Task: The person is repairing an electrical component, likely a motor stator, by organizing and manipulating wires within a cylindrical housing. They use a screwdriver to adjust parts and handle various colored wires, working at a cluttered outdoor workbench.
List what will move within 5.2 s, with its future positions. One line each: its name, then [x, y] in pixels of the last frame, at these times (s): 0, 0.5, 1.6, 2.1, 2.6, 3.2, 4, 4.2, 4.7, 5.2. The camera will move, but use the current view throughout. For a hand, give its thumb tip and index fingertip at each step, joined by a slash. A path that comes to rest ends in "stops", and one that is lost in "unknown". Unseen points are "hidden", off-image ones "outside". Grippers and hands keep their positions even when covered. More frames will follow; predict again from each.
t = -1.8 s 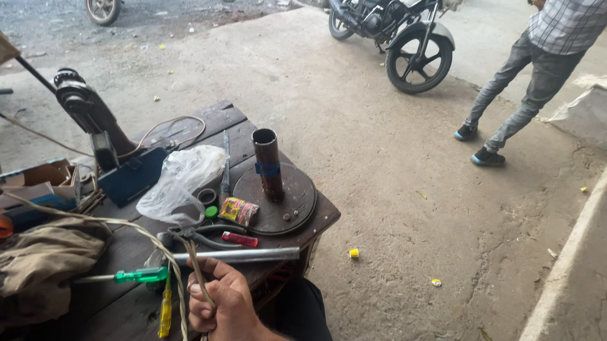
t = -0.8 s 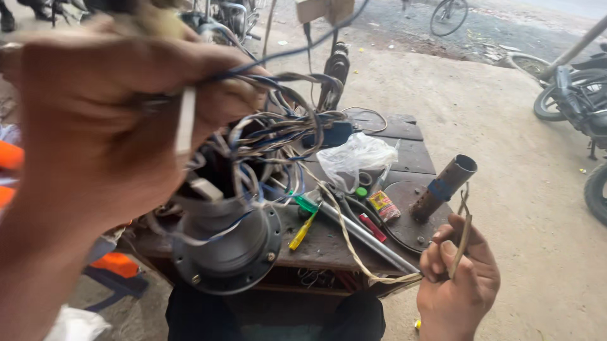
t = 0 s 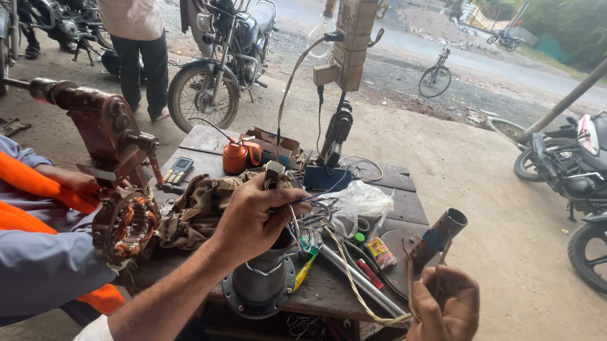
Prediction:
beige twisted two-core test cable: [394, 320] [387, 287] [362, 277] [361, 281] [345, 279] [327, 217] [325, 200] [323, 203] [319, 201] [317, 200]
fan downrod with grey canopy cups: [262, 265] [252, 251] [242, 234] [244, 231] [236, 231] stops
bundle of blue and white wires: [308, 218] [302, 198] [291, 193] [285, 199] [280, 202] [285, 211] [285, 213] [286, 211] [271, 212] [267, 210]
left hand: [300, 208]/[306, 197] [298, 192]/[304, 181] [283, 180]/[291, 174] [273, 179]/[281, 171] [274, 183]/[276, 172] [270, 188]/[274, 175] [277, 193]/[293, 176] [278, 194]/[294, 163] [245, 220]/[269, 175] [257, 251]/[265, 165]
right hand: [421, 286]/[442, 272] [409, 256]/[424, 235] [382, 248]/[396, 221] [392, 254]/[407, 226] [381, 245]/[390, 220] [325, 203]/[319, 188] [324, 184]/[319, 169] [327, 191]/[321, 175] [323, 186]/[317, 171] [322, 185]/[318, 169]

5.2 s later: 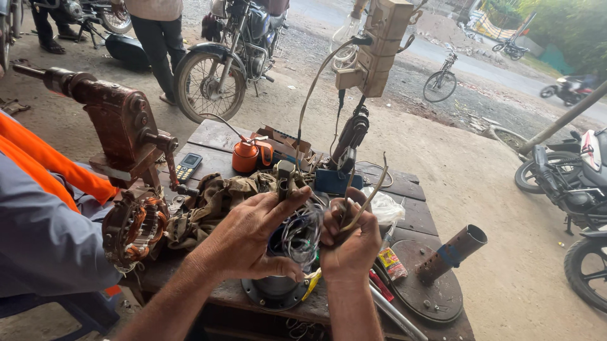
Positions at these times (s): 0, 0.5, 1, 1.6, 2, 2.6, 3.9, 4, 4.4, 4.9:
beige twisted two-core test cable: [351, 224] [350, 224] [348, 223] [348, 223] [348, 224] [352, 224] [350, 231] [349, 232] stops
fan downrod with grey canopy cups: [275, 263] [276, 262] [275, 261] [276, 260] [278, 259] [278, 258] [277, 260] [276, 257] [277, 255] [286, 257]
bundle of blue and white wires: [302, 234] [302, 230] [301, 227] [297, 224] [295, 222] [289, 234] [289, 253] [288, 254] [288, 230] [291, 236]
left hand: [296, 281]/[303, 188] [281, 272]/[271, 179] [289, 195]/[301, 175] [280, 221]/[282, 212] [300, 193]/[314, 185] [303, 222]/[306, 209] [303, 224]/[306, 211] [295, 226]/[304, 210] [286, 208]/[287, 200] [267, 178]/[269, 174]
right hand: [357, 209]/[351, 191] [357, 207]/[350, 191] [355, 206]/[349, 190] [355, 207]/[351, 191] [355, 208]/[350, 191] [357, 209]/[352, 193] [356, 216]/[353, 198] [357, 216]/[352, 199] [353, 222]/[350, 203] [358, 224]/[354, 205]

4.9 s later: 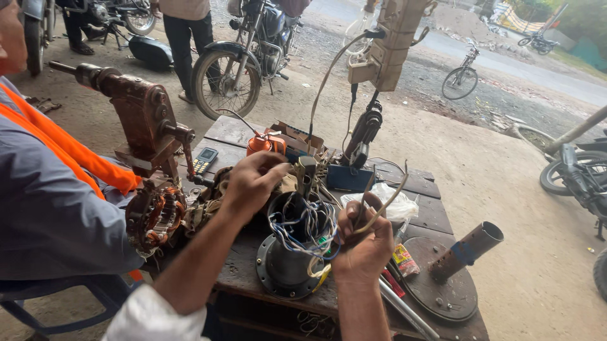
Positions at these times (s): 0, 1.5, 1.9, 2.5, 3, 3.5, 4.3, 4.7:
beige twisted two-core test cable: [365, 226] [379, 269] [384, 267] [384, 273] [391, 270] [396, 250] [394, 234] [392, 238]
fan downrod with grey canopy cups: [292, 244] [292, 244] [292, 244] [292, 244] [305, 248] [300, 245] stops
bundle of blue and white wires: [305, 225] [324, 243] [325, 246] [325, 243] [326, 225] [311, 210] [307, 211] [312, 216]
left hand: [282, 168]/[284, 165] [321, 287]/[326, 275] [334, 292]/[334, 277] [352, 310]/[358, 291] [329, 261]/[341, 250] [306, 240]/[317, 223] [309, 263]/[307, 229] [314, 256]/[317, 224]
right hand: [372, 214]/[369, 196] [397, 261]/[377, 234] [368, 269]/[365, 249] [360, 270]/[361, 258] [367, 261]/[364, 252] [374, 237]/[374, 229] [371, 224]/[369, 216] [368, 230]/[366, 221]

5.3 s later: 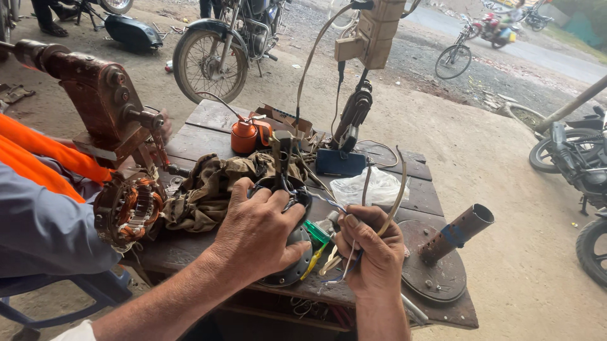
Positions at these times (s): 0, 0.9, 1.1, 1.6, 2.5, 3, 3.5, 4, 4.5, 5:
beige twisted two-core test cable: [381, 231] [384, 240] [383, 238] [370, 232] [360, 234] [356, 233] [362, 232] stops
bundle of blue and white wires: [292, 202] [302, 217] [305, 216] [302, 218] [302, 221] [296, 215] [295, 203] [294, 207] [292, 217] [297, 216]
left hand: [304, 248]/[294, 215] [303, 234]/[293, 199] [298, 233]/[286, 216] [284, 235]/[284, 184] [298, 241]/[282, 229] [302, 257]/[307, 236] [288, 234]/[297, 221] [305, 257]/[286, 235] [297, 232]/[280, 214] [299, 239]/[279, 225]
right hand: [356, 224]/[352, 210] [359, 234]/[355, 220] [356, 231]/[352, 218] [346, 228]/[343, 216] [338, 229]/[332, 217] [333, 226]/[328, 216] [338, 226]/[333, 215] stops

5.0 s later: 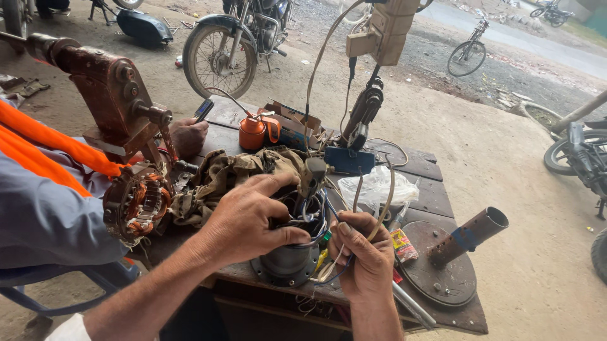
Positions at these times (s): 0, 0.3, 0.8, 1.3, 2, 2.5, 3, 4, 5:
beige twisted two-core test cable: [371, 235] [376, 234] [393, 226] [377, 233] [373, 238] [397, 231] [389, 227] [380, 222] [377, 221]
fan downrod with grey canopy cups: [290, 236] [289, 235] [295, 237] [292, 238] [289, 235] [297, 232] [296, 233] [295, 228] [295, 223]
bundle of blue and white wires: [303, 218] [302, 215] [317, 223] [317, 223] [292, 216] [307, 196] [313, 198] [318, 195] [323, 194]
left hand: [305, 241]/[285, 226] [305, 248]/[309, 190] [304, 231]/[319, 211] [309, 235]/[308, 219] [309, 258]/[261, 167] [320, 243]/[275, 158] [315, 241]/[284, 190] [325, 236]/[328, 201] [322, 230]/[316, 209]
right hand: [347, 229]/[343, 216] [353, 229]/[348, 216] [369, 219]/[368, 207] [355, 226]/[353, 216] [351, 230]/[350, 219] [373, 221]/[373, 210] [366, 220]/[366, 208] [358, 216]/[358, 206] [355, 215]/[354, 206]

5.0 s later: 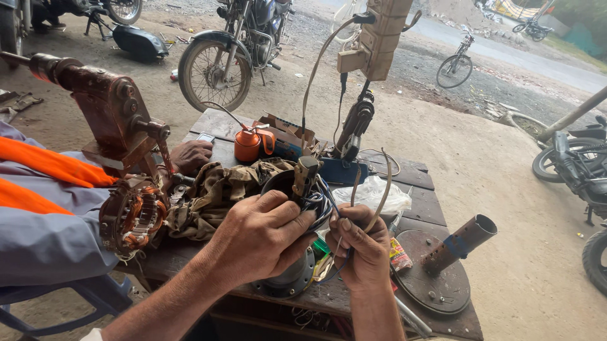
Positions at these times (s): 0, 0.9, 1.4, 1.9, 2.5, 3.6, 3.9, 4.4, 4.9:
beige twisted two-core test cable: [368, 228] [395, 246] [391, 279] [404, 308] [412, 323] [380, 245] [360, 236] [360, 247] [343, 258]
fan downrod with grey canopy cups: [289, 232] [290, 237] [289, 229] [295, 236] [291, 216] [304, 230] [302, 231] [293, 227] [300, 227]
bundle of blue and white wires: [316, 204] [301, 206] [298, 184] [312, 200] [297, 166] [317, 192] [314, 192] [304, 186] [316, 188]
left hand: [315, 238]/[309, 218] [301, 252]/[265, 157] [313, 234]/[303, 166] [314, 251]/[327, 197] [312, 222]/[315, 199] [321, 243]/[323, 215] [327, 241]/[327, 217] [321, 228]/[314, 221] [336, 228]/[333, 214]
right hand: [347, 223]/[345, 215] [378, 236]/[373, 222] [427, 237]/[417, 224] [500, 278]/[434, 258] [451, 305]/[473, 285] [385, 219]/[381, 198] [356, 206]/[349, 186] [351, 228]/[342, 228] [330, 229]/[325, 229]

